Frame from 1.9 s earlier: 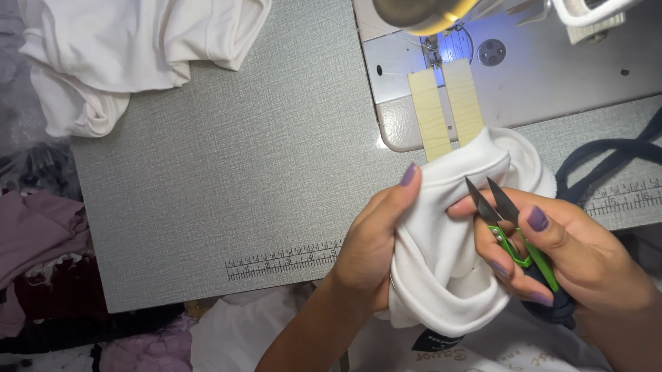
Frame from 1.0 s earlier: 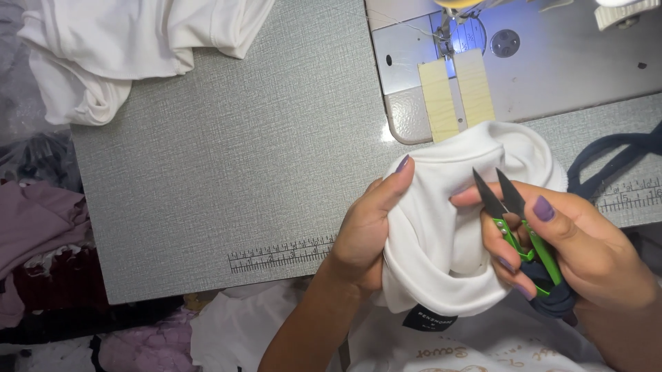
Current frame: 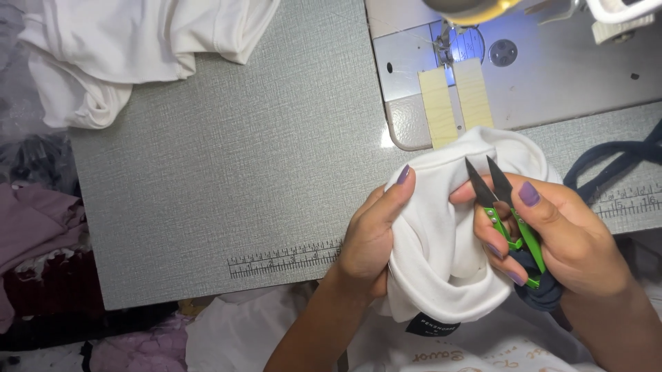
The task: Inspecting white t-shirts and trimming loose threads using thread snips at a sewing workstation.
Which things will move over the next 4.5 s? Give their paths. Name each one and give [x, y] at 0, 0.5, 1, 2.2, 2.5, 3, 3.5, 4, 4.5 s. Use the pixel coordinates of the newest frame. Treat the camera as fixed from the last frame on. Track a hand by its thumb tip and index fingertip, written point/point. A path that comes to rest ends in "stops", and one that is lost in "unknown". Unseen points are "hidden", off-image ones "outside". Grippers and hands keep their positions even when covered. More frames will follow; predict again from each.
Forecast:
green thread snips with navy strap: [507, 218] [504, 215] [503, 220] [526, 223] [526, 234] [517, 230] [518, 228] [522, 223] [508, 236]
left hand: [413, 174]/[454, 181] [413, 170]/[462, 182] [424, 177]/[455, 172] [413, 164]/[423, 154] [412, 167]/[430, 155] [415, 166]/[418, 162] [415, 167]/[423, 158] [425, 174]/[436, 152] [425, 174]/[447, 159]
right hand: [516, 187]/[453, 199] [499, 184]/[470, 210] [508, 188]/[455, 216] [543, 195]/[480, 214] [544, 197]/[479, 220] [530, 197]/[469, 219] [531, 192]/[469, 217] [520, 190]/[498, 224] [516, 202]/[453, 220]

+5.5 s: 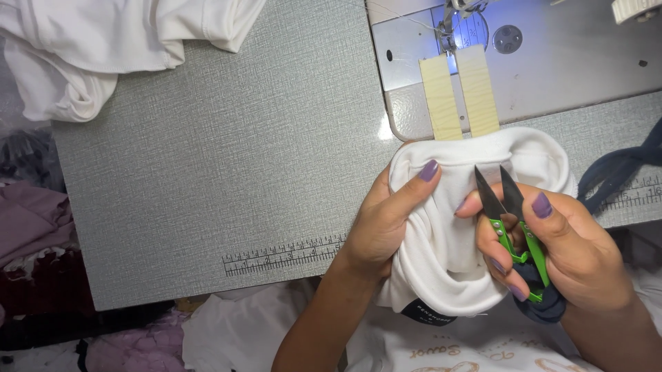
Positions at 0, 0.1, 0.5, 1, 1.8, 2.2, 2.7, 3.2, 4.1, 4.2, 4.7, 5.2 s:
left hand: [435, 164]/[460, 155] [437, 166]/[450, 152] [450, 175]/[430, 168] [454, 178]/[426, 179] [447, 173]/[416, 179] [443, 170]/[409, 181] [427, 160]/[405, 172] [461, 177]/[418, 162] [454, 174]/[408, 167] stops
right hand: [528, 195]/[460, 209] [529, 195]/[461, 209] [524, 208]/[456, 218] [523, 203]/[457, 215] [516, 200]/[460, 223] [520, 200]/[458, 221] [526, 193]/[463, 215] [531, 195]/[466, 217] [531, 193]/[465, 218] [530, 192]/[464, 218] [531, 187]/[463, 211] [529, 196]/[462, 217]

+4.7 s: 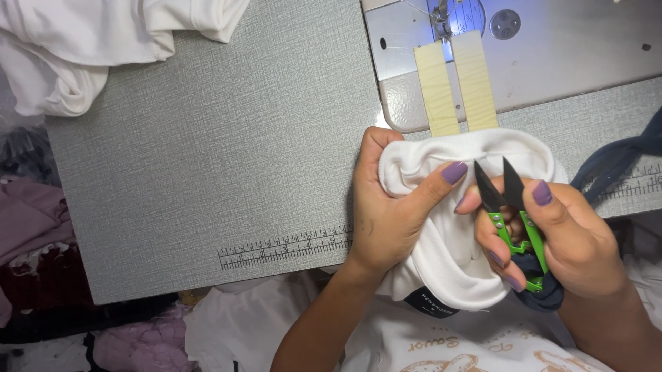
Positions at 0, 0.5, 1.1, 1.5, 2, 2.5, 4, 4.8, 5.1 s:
green thread snips with navy strap: [512, 221] [510, 228] [514, 219] [513, 218] [511, 216] [590, 177] [513, 216] [541, 174] [536, 173]
left hand: [454, 166]/[406, 159] [454, 168]/[406, 163] [453, 163]/[407, 156] [454, 163]/[409, 156] [453, 163]/[409, 156] [454, 164]/[409, 157] [449, 159]/[409, 159] [456, 164]/[412, 162] [454, 164]/[434, 148]
right hand: [530, 182]/[461, 206] [527, 191]/[460, 213] [529, 177]/[462, 205] [529, 176]/[462, 205] [525, 173]/[459, 200] [630, 134]/[535, 151] [525, 172]/[463, 200] [490, 166]/[514, 146] [504, 140]/[509, 151]

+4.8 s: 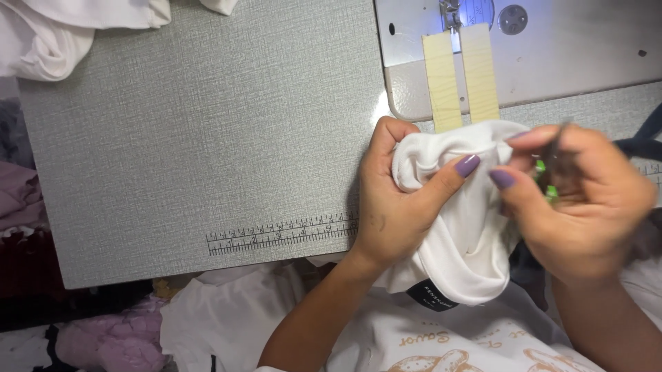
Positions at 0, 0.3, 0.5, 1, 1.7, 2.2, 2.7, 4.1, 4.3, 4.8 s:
white t-shirt with black label: [463, 210] [463, 211] [463, 213] [470, 214] [477, 220] [482, 225] [487, 232] [456, 210] stops
green thread snips with navy strap: [546, 176] [543, 175] [524, 183] [566, 152] [552, 177] [584, 187] hidden [516, 224] stops
left hand: [470, 160]/[425, 156] [467, 161]/[446, 144] [467, 158]/[446, 155] [462, 158]/[438, 172] [476, 164]/[451, 184] [466, 168]/[449, 179] [439, 152]/[453, 166] [438, 156]/[424, 170] stops
right hand: [497, 166]/[521, 147] [515, 141]/[517, 152] [507, 146]/[510, 156] [533, 121]/[533, 139] [511, 164]/[505, 170] [563, 149]/[549, 152] [620, 97]/[632, 69] [537, 192]/[493, 166] stops

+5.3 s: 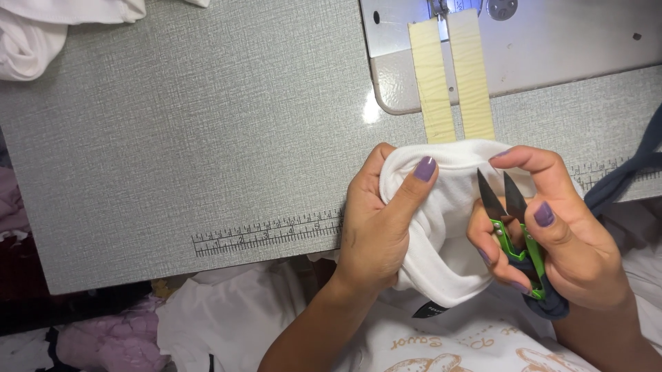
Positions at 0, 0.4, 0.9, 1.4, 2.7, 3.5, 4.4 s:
left hand: [430, 162]/[416, 178] [429, 165]/[413, 182] [425, 162]/[412, 180] [429, 165]/[415, 182] [435, 169]/[419, 187] [437, 171]/[422, 187] [444, 175]/[427, 190]
right hand: [533, 207]/[494, 170] [531, 205]/[494, 169] [530, 210]/[488, 163] [530, 203]/[486, 160] [535, 209]/[493, 154] [542, 202]/[504, 150] [547, 210]/[511, 148]

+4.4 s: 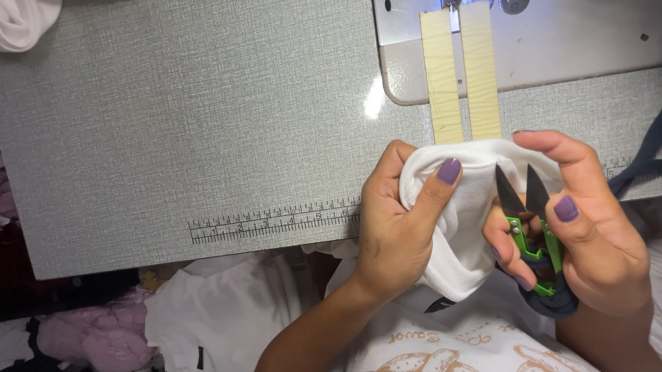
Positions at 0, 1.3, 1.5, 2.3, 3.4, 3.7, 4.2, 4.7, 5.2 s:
white t-shirt with black label: [462, 217] [465, 213] [466, 212] [467, 209] [477, 212] [471, 214] [480, 217] [471, 212] [470, 211]
green thread snips with navy strap: [531, 227] [535, 230] [538, 227] [543, 226] outside [568, 193] [612, 12] outside outside
left hand: [452, 165]/[434, 181] [461, 161]/[440, 178] [461, 161]/[441, 179] [460, 159]/[440, 178] [455, 161]/[438, 177] [466, 164]/[443, 180] [452, 159]/[432, 175] stops
right hand: [554, 202]/[518, 142] [560, 198]/[514, 149] [559, 193]/[512, 150] [558, 191]/[508, 153] outside/[652, 91] [511, 178]/[536, 151] [564, 28]/outside [505, 150]/[504, 149] [532, 146]/[535, 143]

